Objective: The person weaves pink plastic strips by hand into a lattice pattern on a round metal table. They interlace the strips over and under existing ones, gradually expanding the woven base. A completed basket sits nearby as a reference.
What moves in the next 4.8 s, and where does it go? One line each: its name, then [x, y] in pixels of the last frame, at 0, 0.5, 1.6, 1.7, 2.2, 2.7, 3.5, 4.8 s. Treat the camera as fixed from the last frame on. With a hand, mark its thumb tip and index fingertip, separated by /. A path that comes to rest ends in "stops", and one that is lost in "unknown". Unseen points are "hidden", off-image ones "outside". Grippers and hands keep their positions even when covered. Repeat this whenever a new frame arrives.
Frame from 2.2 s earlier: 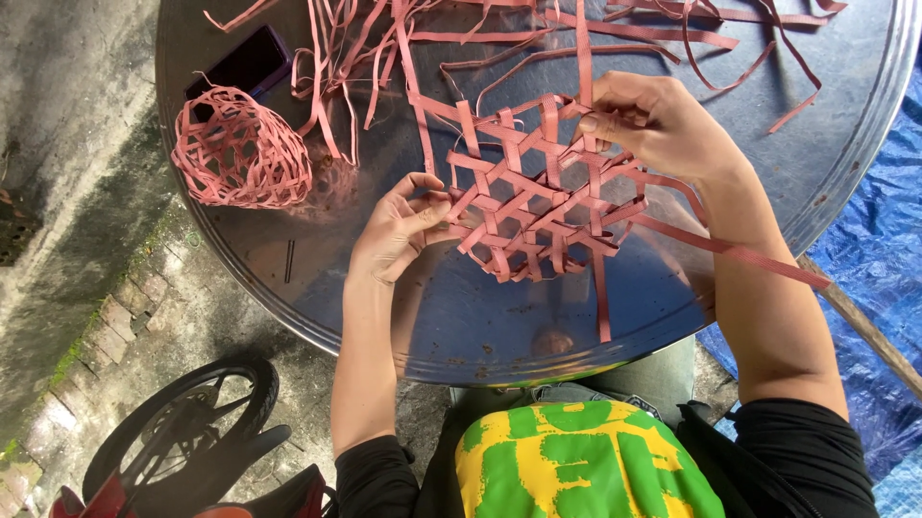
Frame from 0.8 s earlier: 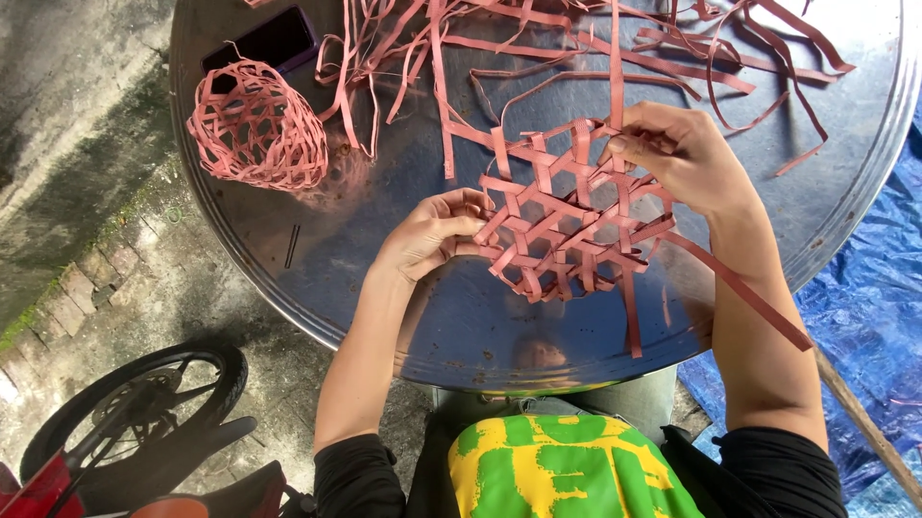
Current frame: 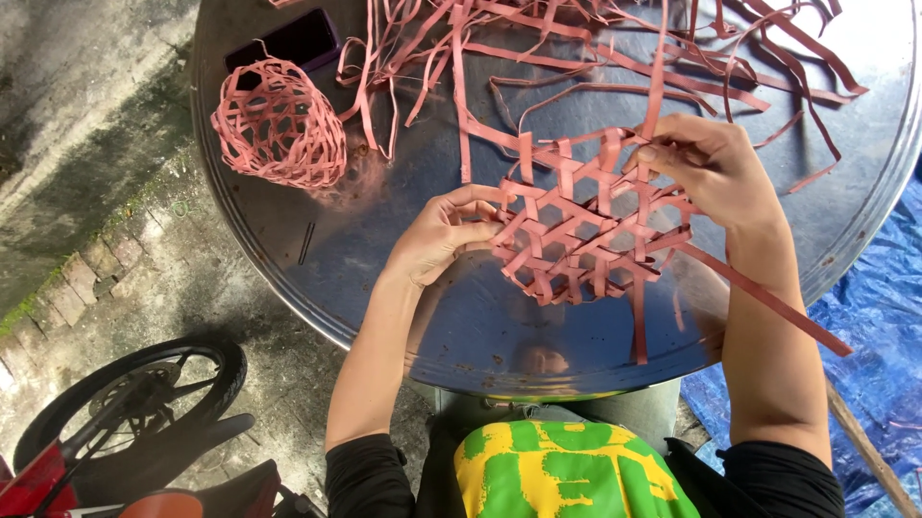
pink woven lattice base: [585, 219] [588, 223] [591, 213] [591, 213] [592, 209] [583, 203] [576, 216] [548, 244]
left hand: [498, 230]/[511, 201] [502, 240]/[514, 210] [508, 231]/[525, 209] [508, 231]/[524, 207] [503, 220]/[516, 199] [493, 196]/[507, 180] [496, 198]/[498, 161] [479, 180]/[446, 174]
right hand: [640, 150]/[632, 151] [651, 160]/[649, 159] [642, 140]/[637, 137] [643, 142]/[639, 135] [649, 140]/[645, 135] [643, 136]/[634, 135] [624, 149]/[626, 154] [605, 172]/[590, 184]

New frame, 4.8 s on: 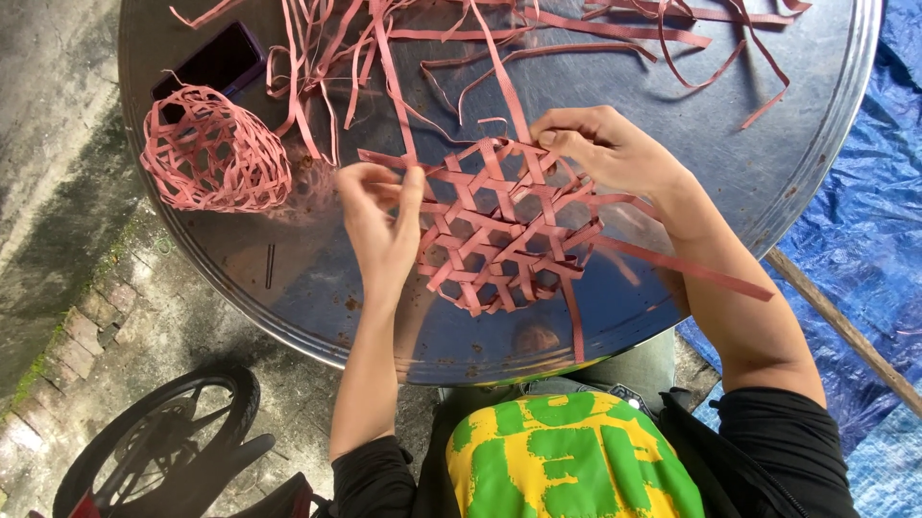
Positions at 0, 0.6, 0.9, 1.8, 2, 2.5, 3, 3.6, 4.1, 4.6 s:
pink woven lattice base: [504, 226] [498, 246] [503, 255] [509, 275] [510, 275] [507, 273] [517, 182] [508, 195] [517, 200] [514, 221]
left hand: [420, 174]/[388, 173] [458, 171]/[469, 158] [471, 181]/[476, 175] [472, 207]/[494, 192] [473, 205]/[495, 191] [470, 203]/[489, 175] [420, 147]/[406, 122] [449, 146]/[449, 123] [453, 152]/[460, 135] [460, 151]/[464, 169]
right hand: [548, 142]/[535, 157] [523, 168]/[509, 175] [519, 169]/[509, 181] [510, 187]/[513, 200] [510, 186]/[513, 200] [497, 194]/[516, 200] [549, 108]/[559, 125] [532, 106]/[528, 122] [543, 108]/[533, 127] [521, 137]/[514, 141]

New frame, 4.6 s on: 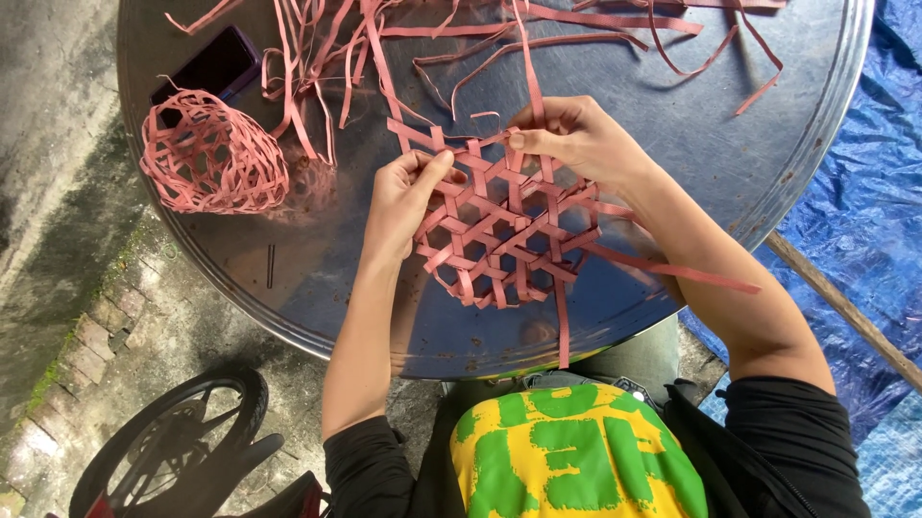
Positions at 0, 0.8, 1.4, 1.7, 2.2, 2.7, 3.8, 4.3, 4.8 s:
left hand: [449, 153]/[455, 171] [447, 178]/[454, 176] [422, 213]/[438, 178] [431, 210]/[444, 173] [426, 197]/[421, 150] [427, 188]/[435, 151] [430, 177]/[432, 179] [438, 195]/[431, 198] [421, 170]/[440, 172]
right hand: [509, 138]/[502, 141] [499, 156]/[499, 146] [502, 149]/[503, 141] [510, 146]/[507, 145] [513, 144]/[508, 145] [517, 132]/[515, 133] [522, 126]/[522, 123] [521, 133]/[521, 134] [513, 144]/[511, 140]

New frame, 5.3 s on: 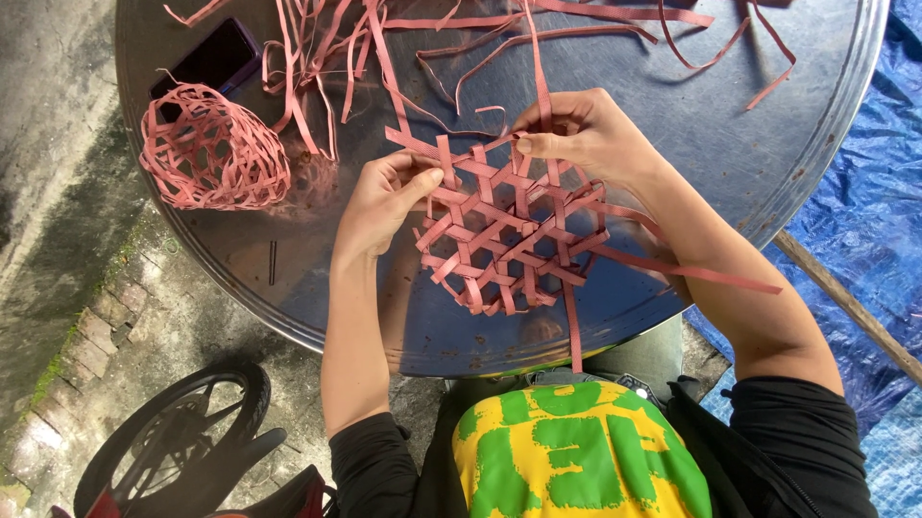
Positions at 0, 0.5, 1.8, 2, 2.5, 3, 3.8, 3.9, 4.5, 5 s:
pink woven lattice base: [509, 226] [510, 228] [494, 234] [504, 235] [521, 251] [510, 258] [508, 260] [508, 261] [507, 271] [505, 264]
left hand: [441, 172]/[448, 174] [443, 173]/[443, 173] [449, 209]/[455, 150] [463, 210]/[469, 151] [483, 223]/[491, 161] [485, 224]/[492, 181] [482, 187]/[487, 182] [482, 187]/[487, 182] [489, 195]/[496, 191] [482, 192]/[490, 186]
right hand: [516, 143]/[510, 139] [516, 146]/[508, 141] [574, 63]/[574, 66] [521, 119]/[534, 139] [513, 159]/[521, 173] [525, 181]/[516, 172] [508, 181]/[494, 170] [500, 178]/[496, 171] [499, 194]/[500, 181] [507, 206]/[500, 168]

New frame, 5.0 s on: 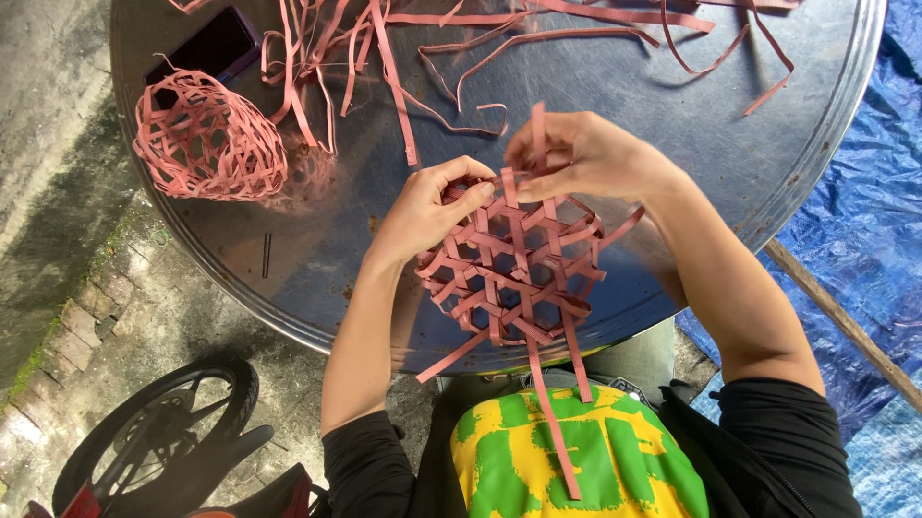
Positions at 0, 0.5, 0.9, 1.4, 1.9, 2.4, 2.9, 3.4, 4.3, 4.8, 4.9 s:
pink woven lattice base: [510, 262] [508, 224] [500, 168] [433, 109] [454, 112] [436, 99] [436, 96] [437, 98] [446, 109] [438, 128] [436, 131]
left hand: [489, 190]/[496, 184] [416, 138]/[465, 128] [453, 165]/[453, 156] [386, 135]/[367, 161] [407, 140]/[394, 161] [388, 129]/[377, 151] [387, 126]/[384, 128] [392, 127]/[384, 147] [407, 121]/[328, 90] [527, 188]/[502, 171] [521, 188]/[501, 176]
right hand: [515, 204]/[508, 166] [539, 163]/[527, 156] [550, 98]/[578, 32] [563, 114]/[540, 109] [546, 120]/[545, 129] [561, 104]/[539, 111] [548, 132]/[545, 126] [549, 135]/[548, 129] [539, 125]/[532, 130] [520, 146]/[517, 142] [521, 150]/[517, 147]

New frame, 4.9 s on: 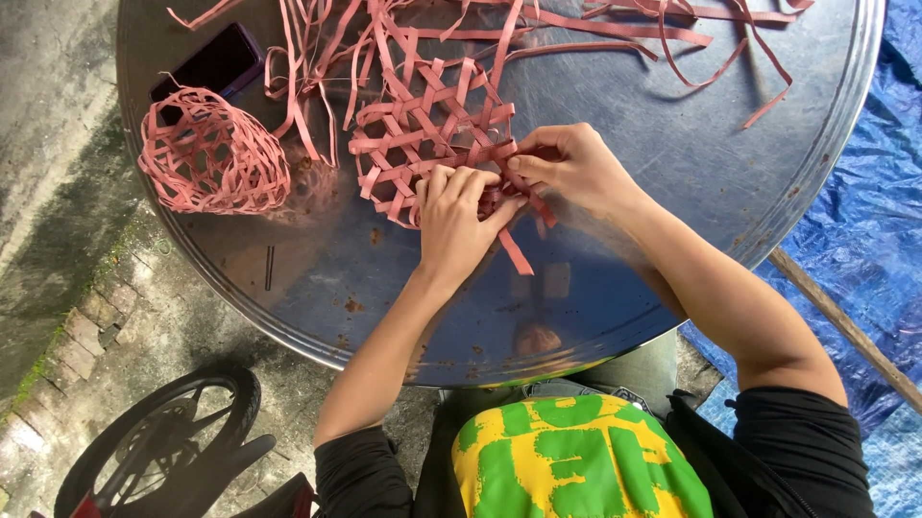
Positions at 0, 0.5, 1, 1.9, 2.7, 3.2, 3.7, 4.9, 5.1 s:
pink woven lattice base: [432, 142] [429, 147] [423, 141] [467, 286] [505, 265] [497, 273] [508, 273] [503, 268] [500, 269]
left hand: [517, 198]/[497, 186] [503, 197]/[493, 193] [491, 190]/[485, 185] [425, 230]/[433, 223] [437, 224]/[440, 188] [443, 207]/[445, 183] [444, 205]/[451, 188] [441, 195]/[442, 187] [443, 196]/[443, 186]
right hand: [516, 161]/[513, 157] [530, 176]/[515, 169] [526, 158]/[514, 145] [468, 235]/[450, 226] [470, 177]/[458, 186] [469, 183]/[461, 188] [473, 188]/[466, 185] [492, 166]/[486, 166] [495, 172]/[492, 172]

